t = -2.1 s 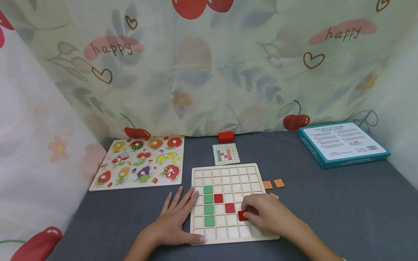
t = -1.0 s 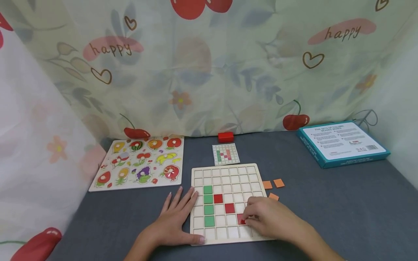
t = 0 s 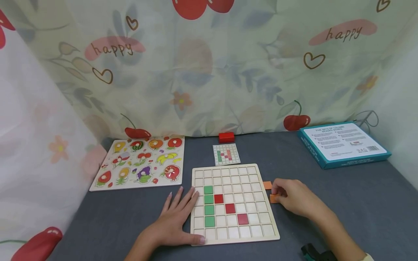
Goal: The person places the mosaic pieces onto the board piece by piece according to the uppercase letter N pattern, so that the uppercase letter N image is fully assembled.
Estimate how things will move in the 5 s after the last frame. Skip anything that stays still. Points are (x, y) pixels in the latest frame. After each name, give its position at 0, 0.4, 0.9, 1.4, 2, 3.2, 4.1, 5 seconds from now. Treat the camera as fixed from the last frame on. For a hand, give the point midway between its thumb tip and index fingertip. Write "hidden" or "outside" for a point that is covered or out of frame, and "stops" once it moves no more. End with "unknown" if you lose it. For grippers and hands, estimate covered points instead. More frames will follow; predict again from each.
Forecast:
orange square tile: (274, 199) (272, 195) (256, 198) (243, 203) (240, 208) stops
orange square tile: (267, 185) (267, 185) (267, 185) (267, 185) (267, 185) (266, 185) (269, 188) (262, 178)
right hand: (271, 194) (269, 190) (254, 194) (242, 198) (240, 203) (262, 183) (266, 184) (260, 175)

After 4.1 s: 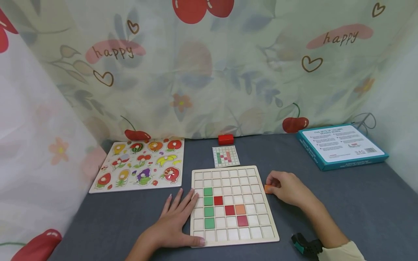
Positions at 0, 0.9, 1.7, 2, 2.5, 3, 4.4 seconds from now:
orange square tile: (268, 189) (261, 179) (243, 196) (244, 197) (247, 197) stops
right hand: (265, 185) (260, 177) (242, 192) (243, 193) (245, 192) (246, 193) (277, 178)

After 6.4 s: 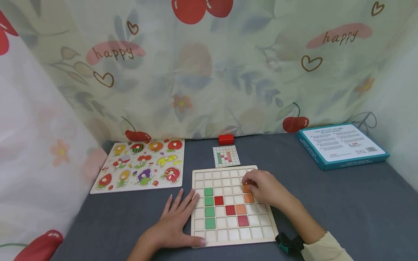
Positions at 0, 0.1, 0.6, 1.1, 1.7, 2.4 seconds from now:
orange square tile: (246, 188) (246, 188) (239, 189) stops
right hand: (243, 184) (243, 183) (237, 184) (236, 189) (247, 196) (245, 195)

